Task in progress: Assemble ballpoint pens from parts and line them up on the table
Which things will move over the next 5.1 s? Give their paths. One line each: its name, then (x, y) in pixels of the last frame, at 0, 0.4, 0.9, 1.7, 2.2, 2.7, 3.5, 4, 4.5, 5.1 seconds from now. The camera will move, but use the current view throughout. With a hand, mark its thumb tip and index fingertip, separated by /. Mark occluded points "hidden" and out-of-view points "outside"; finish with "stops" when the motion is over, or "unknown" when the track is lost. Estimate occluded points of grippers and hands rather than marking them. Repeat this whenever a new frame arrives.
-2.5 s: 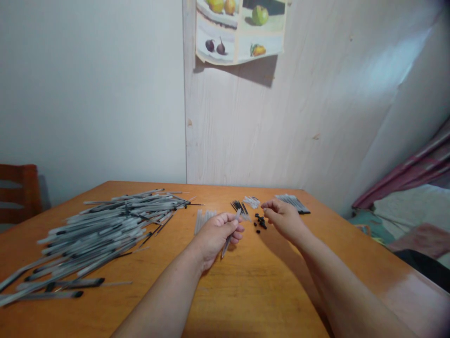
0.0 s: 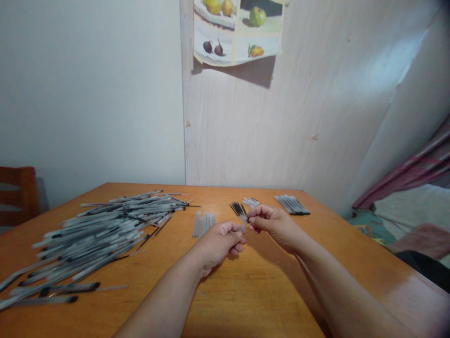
left hand: (246, 234)/(243, 237) (246, 235)/(244, 238) (246, 236)/(245, 238) (246, 236)/(245, 239) (246, 238)/(245, 240) (246, 237)/(245, 241) stops
right hand: (250, 221)/(250, 219) (249, 221)/(249, 219) (249, 222)/(249, 220) (249, 220)/(251, 225) (246, 219)/(255, 230) (250, 216)/(252, 224) (251, 212)/(260, 233) (248, 219)/(255, 229) (249, 216)/(257, 234) (251, 221)/(253, 227)

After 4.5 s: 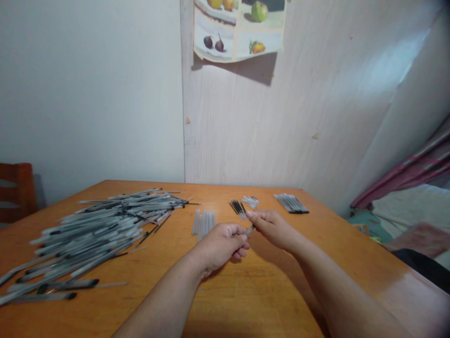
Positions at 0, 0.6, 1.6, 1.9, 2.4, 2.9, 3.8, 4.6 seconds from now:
translucent pen barrel with black refill: (238, 240) (236, 239) (237, 237) (235, 242) (234, 238) (233, 232) (236, 244) (234, 230)
small black pen end plug: (253, 226) (249, 222) (249, 218) (248, 219) (246, 219) (243, 217) stops
left hand: (249, 238)/(248, 243) (246, 233)/(244, 242) (245, 231)/(246, 239) (245, 230)/(247, 238) (246, 230)/(246, 236) (244, 228)/(243, 233) stops
right hand: (249, 214)/(256, 231) (251, 219)/(252, 225) (253, 209)/(254, 222) (252, 216)/(251, 222) (248, 215)/(253, 223) (243, 211)/(250, 221) stops

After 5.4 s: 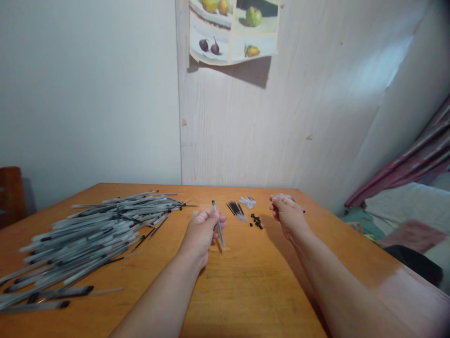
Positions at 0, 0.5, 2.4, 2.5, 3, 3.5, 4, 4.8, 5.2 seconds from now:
translucent pen barrel with black refill: (218, 225) (212, 220) (207, 217) (207, 216) (207, 213) (213, 216) (218, 218) stops
small black pen end plug: (213, 202) (202, 199) (194, 199) (192, 198) (187, 201) (193, 202) (198, 204) (200, 207) (200, 208)
clear pen cap: hidden hidden (242, 198) (242, 201) (234, 235) (231, 234) (234, 231) (238, 229) (239, 229)
left hand: (220, 212)/(221, 217) (211, 209)/(212, 212) (205, 206)/(206, 209) (205, 205)/(205, 209) (203, 202)/(204, 208) (208, 206)/(208, 209) (213, 209)/(212, 211) (217, 212)/(217, 214) (218, 212)/(217, 215)
right hand: (270, 197)/(271, 202) (261, 202)/(262, 207) (244, 199)/(247, 201) (243, 201)/(245, 203) (233, 236)/(234, 239) (230, 236)/(231, 239) (233, 231)/(233, 234) (238, 230)/(237, 233) (240, 230)/(239, 233)

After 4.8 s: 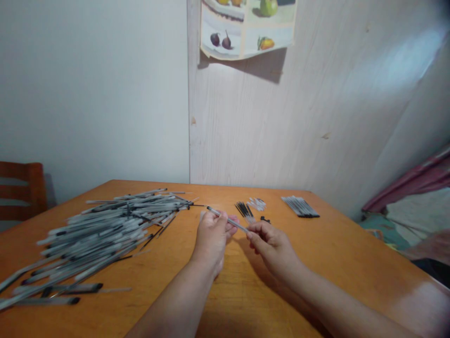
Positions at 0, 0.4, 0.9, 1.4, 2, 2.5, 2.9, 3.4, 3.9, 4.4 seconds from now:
translucent pen barrel with black refill: (229, 220) (230, 221) (230, 219) (230, 217) (239, 222) (242, 226) (245, 229) (275, 195) (302, 196) (301, 200)
small black pen end plug: (208, 207) (209, 209) (209, 205) (212, 199) (255, 210) (261, 228) (260, 234) hidden hidden hidden
clear pen cap: (248, 232) (249, 232) (249, 231) (246, 232) hidden hidden hidden (261, 182) (293, 185) hidden
left hand: (226, 213)/(226, 216) (228, 213)/(226, 216) (229, 211)/(227, 214) (237, 216)/(235, 214) (245, 225)/(248, 222) (238, 229)/(245, 226) (238, 231)/(245, 229) (236, 228)/(236, 210) (237, 229)/(238, 214) (236, 230)/(236, 216)
right hand: (249, 234)/(247, 237) (250, 233)/(249, 236) (248, 232)/(247, 235) (246, 233)/(246, 236) (267, 217)/(266, 225) (264, 226)/(266, 234) (262, 235)/(265, 242) (288, 206)/(290, 214) (311, 204)/(311, 213) (309, 208)/(308, 213)

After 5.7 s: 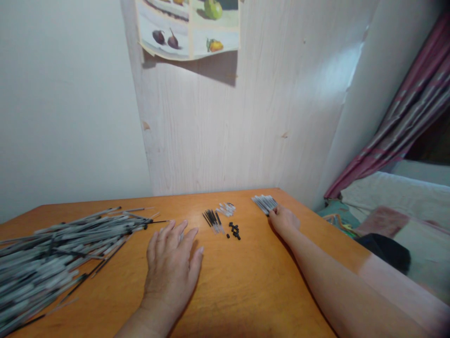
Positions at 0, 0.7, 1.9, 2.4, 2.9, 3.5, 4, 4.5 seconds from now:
empty translucent pen barrel: hidden hidden hidden hidden (180, 248) (179, 249) (180, 245) (188, 238)
left hand: (196, 251)/(196, 233) (198, 249)/(196, 234) (195, 246)/(192, 232) (171, 232)/(173, 223) (151, 227)/(155, 220) (145, 228)/(150, 222) (147, 228)/(152, 222) (149, 228)/(154, 224)
right hand: (273, 212)/(273, 216) (272, 212)/(273, 216) (277, 208)/(277, 213) (267, 207)/(267, 211) (213, 238)/(213, 241) (186, 254)/(184, 250) (179, 256)/(179, 251) (179, 254)/(181, 246)

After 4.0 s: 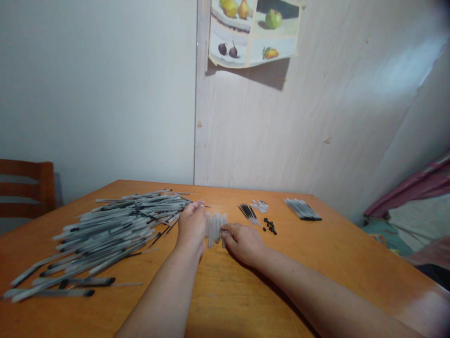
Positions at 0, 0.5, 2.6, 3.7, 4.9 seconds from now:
empty translucent pen barrel: (225, 225) (231, 221) hidden hidden (237, 224)
left hand: (205, 206)/(206, 202) (205, 207)/(207, 204) (206, 205)/(207, 217) stops
right hand: (225, 235)/(222, 231) (225, 233)/(223, 227) (230, 229)/(226, 226) (234, 229)/(227, 226) (236, 229)/(242, 232)

